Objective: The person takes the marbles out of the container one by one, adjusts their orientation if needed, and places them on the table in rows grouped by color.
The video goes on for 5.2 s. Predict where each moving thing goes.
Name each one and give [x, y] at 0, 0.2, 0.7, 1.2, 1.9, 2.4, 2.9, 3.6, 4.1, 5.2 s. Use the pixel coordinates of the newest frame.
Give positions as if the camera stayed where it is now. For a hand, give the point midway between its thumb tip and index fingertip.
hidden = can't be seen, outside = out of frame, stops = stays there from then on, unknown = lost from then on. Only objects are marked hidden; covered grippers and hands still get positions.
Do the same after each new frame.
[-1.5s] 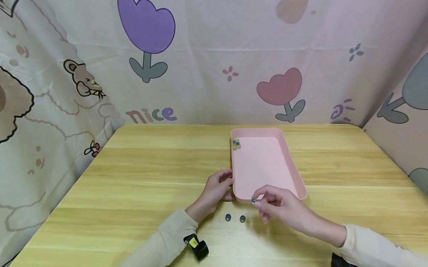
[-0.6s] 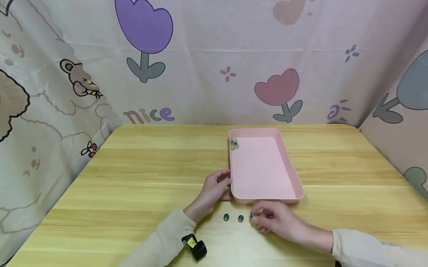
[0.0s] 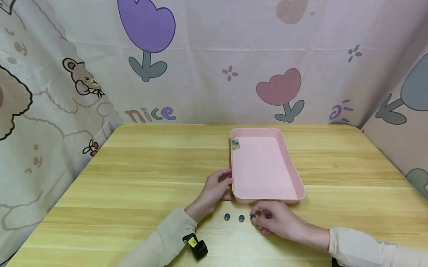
right hand: [248, 222] [248, 223] [248, 223] [248, 223] [246, 225] [248, 224] [248, 224] [257, 225] [261, 211] [242, 136]

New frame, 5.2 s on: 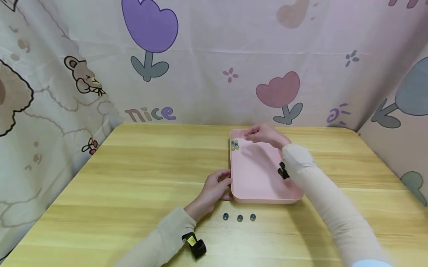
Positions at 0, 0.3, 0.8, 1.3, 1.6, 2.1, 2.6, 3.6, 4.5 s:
blue glass marble: [236, 144] [236, 144] [236, 144] [236, 144] [236, 145] [236, 145] [236, 144] [244, 132] [254, 138]
right hand: [242, 137] [236, 139] [233, 140] [233, 144] [232, 146] [232, 147] [232, 145] [241, 134] [252, 140]

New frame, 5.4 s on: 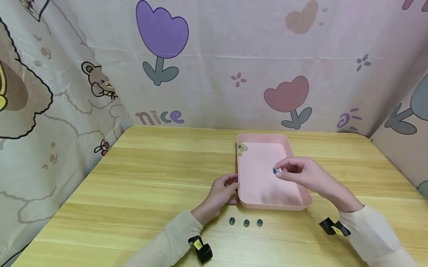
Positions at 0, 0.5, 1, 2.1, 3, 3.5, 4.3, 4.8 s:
blue glass marble: [276, 171] [278, 185] [277, 198] [274, 225] [274, 223] [274, 223] [276, 226] [276, 226]
right hand: [274, 174] [276, 188] [275, 201] [269, 231] [269, 231] [269, 231] [272, 231] [276, 231]

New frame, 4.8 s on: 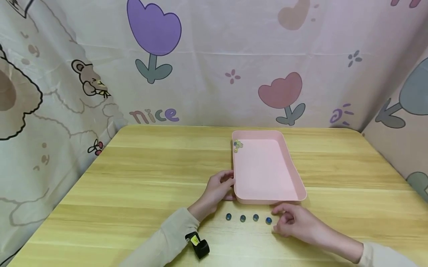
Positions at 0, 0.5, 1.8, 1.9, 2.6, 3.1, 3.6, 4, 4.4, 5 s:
right hand: [271, 226] [274, 222] [247, 132] [246, 129] [236, 136] [233, 141] stops

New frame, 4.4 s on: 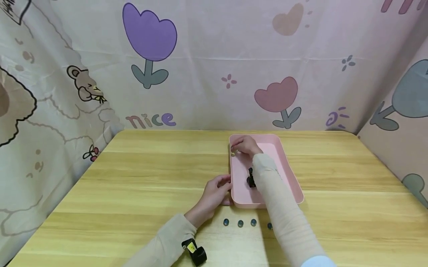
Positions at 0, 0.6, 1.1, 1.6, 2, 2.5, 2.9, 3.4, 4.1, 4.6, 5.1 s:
gray-green glass marble: [233, 148] [233, 148] [233, 147] [234, 146] [234, 144] [238, 138] [238, 135] [243, 129] [241, 135] [245, 148] [246, 151]
right hand: [227, 149] [228, 147] [228, 147] [229, 145] [230, 143] [234, 139] [235, 136] [239, 129] [238, 137] [242, 149] [243, 153]

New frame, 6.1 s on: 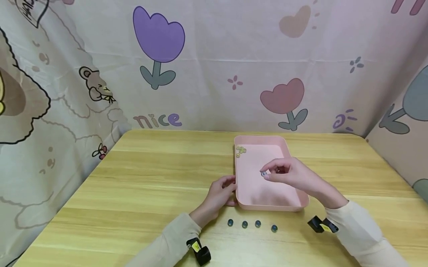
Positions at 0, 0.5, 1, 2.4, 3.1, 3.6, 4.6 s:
gray-green glass marble: [263, 174] [272, 186] [278, 195] [288, 219] [284, 223] stops
right hand: [261, 177] [269, 188] [278, 198] [287, 224] [283, 229] stops

